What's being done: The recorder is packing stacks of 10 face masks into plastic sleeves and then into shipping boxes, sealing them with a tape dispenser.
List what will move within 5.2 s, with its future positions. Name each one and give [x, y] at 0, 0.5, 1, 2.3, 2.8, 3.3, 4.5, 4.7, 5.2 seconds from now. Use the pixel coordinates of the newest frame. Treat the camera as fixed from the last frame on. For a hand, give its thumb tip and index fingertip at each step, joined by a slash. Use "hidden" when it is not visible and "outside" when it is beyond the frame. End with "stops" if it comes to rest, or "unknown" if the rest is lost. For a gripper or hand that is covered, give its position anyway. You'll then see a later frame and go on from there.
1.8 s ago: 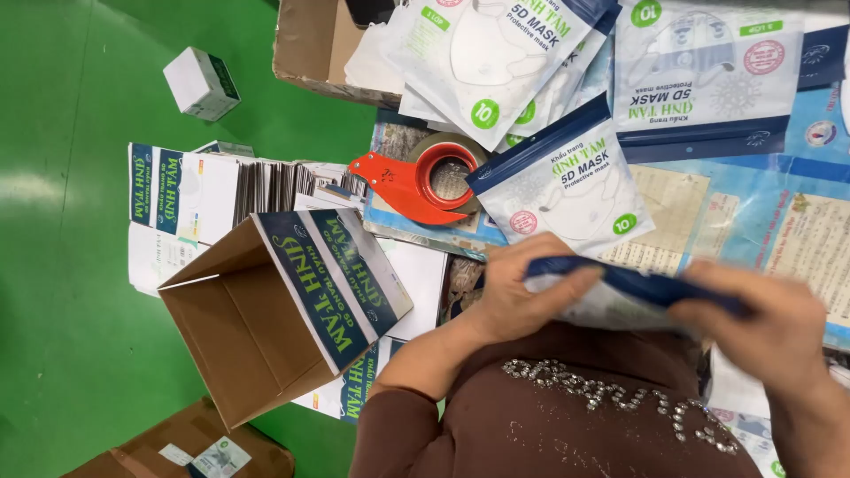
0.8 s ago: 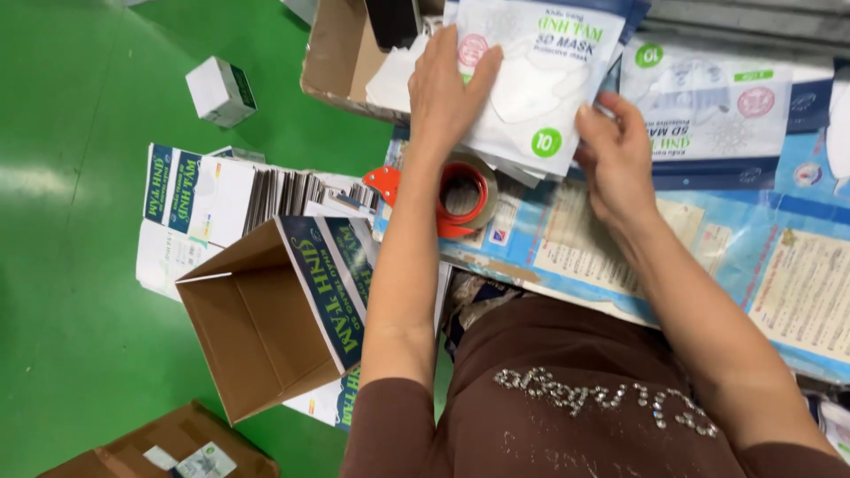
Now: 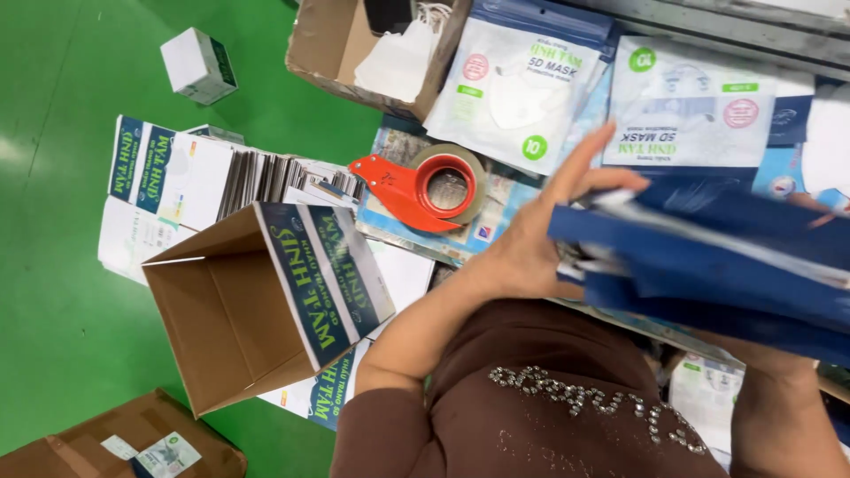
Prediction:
bunch of filled mask pouches: [704, 259] [699, 245] [597, 186] [280, 299] hidden hidden hidden hidden hidden
stack of white face masks: hidden hidden hidden hidden outside outside [754, 263] [692, 239] [688, 328]
left hand: [623, 301]/[597, 133] [655, 308]/[657, 244] [520, 208]/[549, 188] [308, 278]/[304, 274] unknown
right hand: [671, 300]/[755, 214] [667, 287]/[728, 238] [653, 224]/[652, 196] [596, 229]/[596, 217] outside outside [697, 308]/[739, 270] [673, 296]/[723, 249] [674, 307]/[700, 254]

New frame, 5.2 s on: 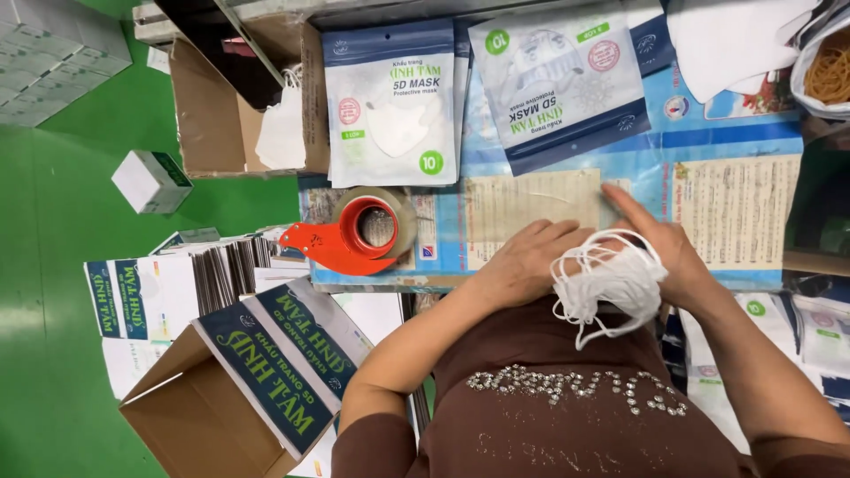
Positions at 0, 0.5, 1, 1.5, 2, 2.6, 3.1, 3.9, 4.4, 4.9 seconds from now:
bunch of filled mask pouches: [393, 104] [393, 104] [393, 104] [393, 104] [393, 104] [393, 104] [393, 104] [424, 87] [581, 117] [472, 176]
stack of white face masks: [608, 281] [716, 164] [707, 146] [769, 203] hidden hidden hidden hidden hidden hidden
plastic mask sleeve with blue top: [560, 86] [557, 80] [571, 90] [627, 119] [616, 229] [642, 263] [627, 233] hidden hidden hidden
left hand: [575, 266]/[594, 242] [567, 158]/[566, 155] [596, 152]/[600, 142] [647, 219]/[645, 199] [680, 297]/[689, 248] [674, 281]/[677, 250] [583, 243]/[568, 228] [371, 99]/[358, 103] [575, 254]/[525, 165] [481, 239]/[463, 192]
right hand: [604, 259]/[606, 200] [656, 180]/[658, 157] [642, 171]/[647, 146] [672, 208]/[667, 189] [670, 246]/[674, 227] [677, 238]/[670, 220] [665, 225]/[670, 207] [400, 130]/[405, 83] [602, 125]/[618, 101] unknown

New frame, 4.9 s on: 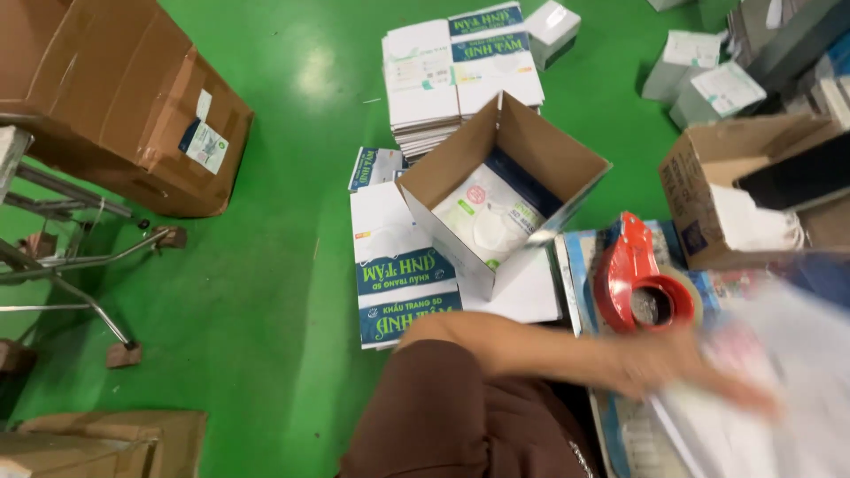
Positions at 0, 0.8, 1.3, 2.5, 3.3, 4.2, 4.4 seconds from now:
printed cardboard mask box: [502, 190] [502, 190] [502, 190] [501, 278] [495, 269] [484, 279] [482, 280]
red tape dispenser: [640, 281] [640, 281] [640, 281] [640, 281] [640, 281] [646, 327] [646, 308]
bunch of filled mask pouches: [764, 385] [494, 179] [510, 243] hidden hidden hidden hidden
left hand: [715, 405]/[748, 378] [454, 173]/[463, 146] [484, 247]/[465, 213] [491, 322]/[478, 270] [478, 181]/[468, 158] [502, 222]/[460, 226] [500, 224]/[458, 230]

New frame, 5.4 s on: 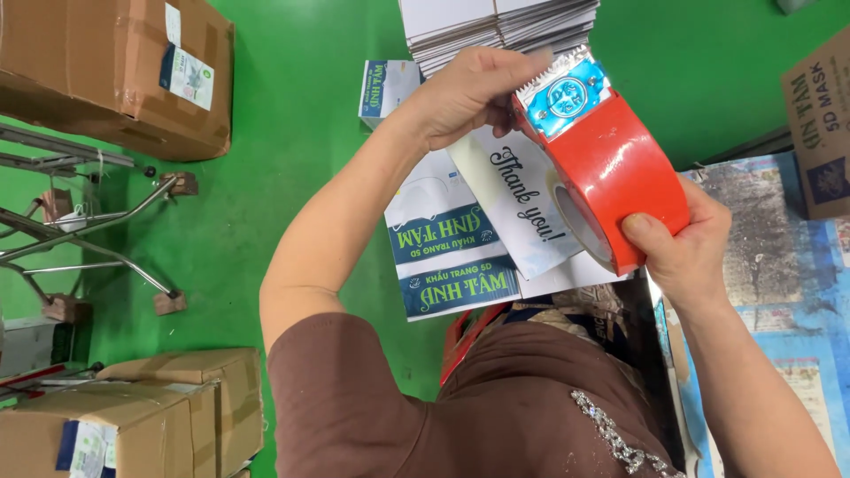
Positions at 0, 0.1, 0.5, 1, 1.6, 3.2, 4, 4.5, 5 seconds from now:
printed cardboard mask box: [521, 193] [521, 193] [521, 193] [521, 193] [536, 169] outside stops
red tape dispenser: [604, 166] [601, 170] [622, 227] [602, 220] [657, 306] [762, 201] stops
left hand: [534, 48]/[537, 102] [544, 63]/[539, 97] [506, 37]/[504, 54] [515, 111]/[500, 97] [518, 95]/[504, 87] unknown
right hand: [631, 218]/[631, 183] [631, 222]/[632, 186] [641, 253]/[659, 209] [616, 201]/[631, 168] [669, 332]/[686, 289] outside outside outside outside

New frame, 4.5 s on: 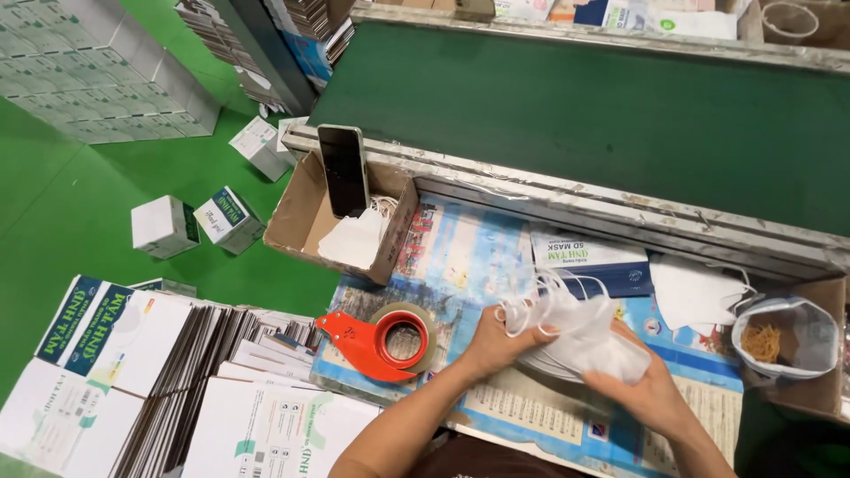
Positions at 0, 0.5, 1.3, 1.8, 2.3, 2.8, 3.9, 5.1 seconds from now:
stack of white face masks: [578, 332] [646, 410] [597, 417] [588, 418] [698, 383] [684, 371] [695, 364] hidden
plastic mask sleeve with blue top: [592, 263] [592, 263] [592, 263] [592, 263] [592, 263] [598, 278] [597, 286] [612, 397]
left hand: [551, 336]/[551, 315] [536, 378]/[561, 351] [576, 424]/[594, 396] [580, 432]/[599, 405] [588, 329]/[598, 316] [601, 336]/[609, 304] [609, 343]/[608, 339] [664, 456]/[668, 421]
right hand: [590, 376]/[598, 322] [631, 434]/[622, 385] [590, 429]/[603, 390] [583, 425]/[595, 377] [632, 384]/[631, 368] [630, 372]/[642, 357] [640, 370]/[645, 349] [643, 446]/[643, 436]

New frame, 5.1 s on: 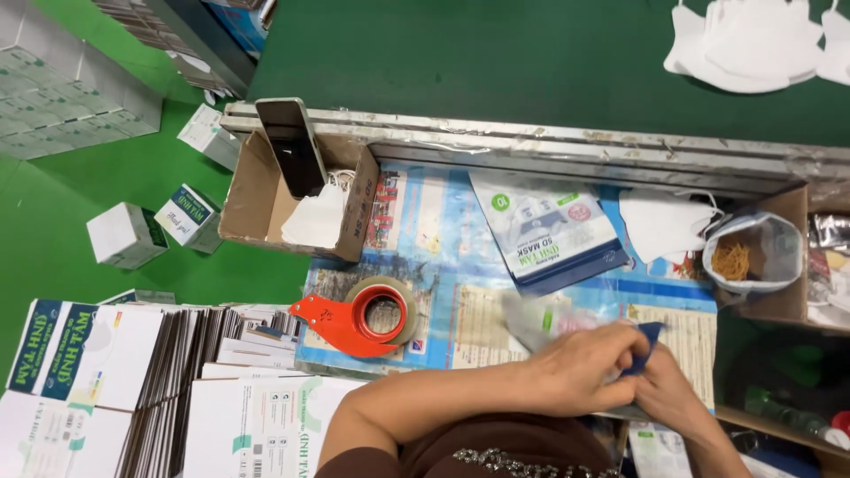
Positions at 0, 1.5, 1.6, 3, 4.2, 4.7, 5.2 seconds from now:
plastic mask sleeve with blue top: [578, 332] [568, 251] [558, 238] [420, 210] stops
stack of white face masks: hidden outside outside hidden outside [574, 234] [555, 332]
left hand: [634, 377]/[635, 342] [570, 254]/[565, 247] [553, 233]/[548, 228] [535, 294]/[522, 254] [505, 275]/[496, 258] [503, 290]/[495, 250] [537, 346]/[545, 295]
right hand: [621, 363]/[620, 353] [583, 285]/[586, 277] [583, 282]/[586, 276] [561, 236]/[625, 131] [743, 50]/[752, 33] [615, 272]/[611, 260] [570, 361]/[587, 305]

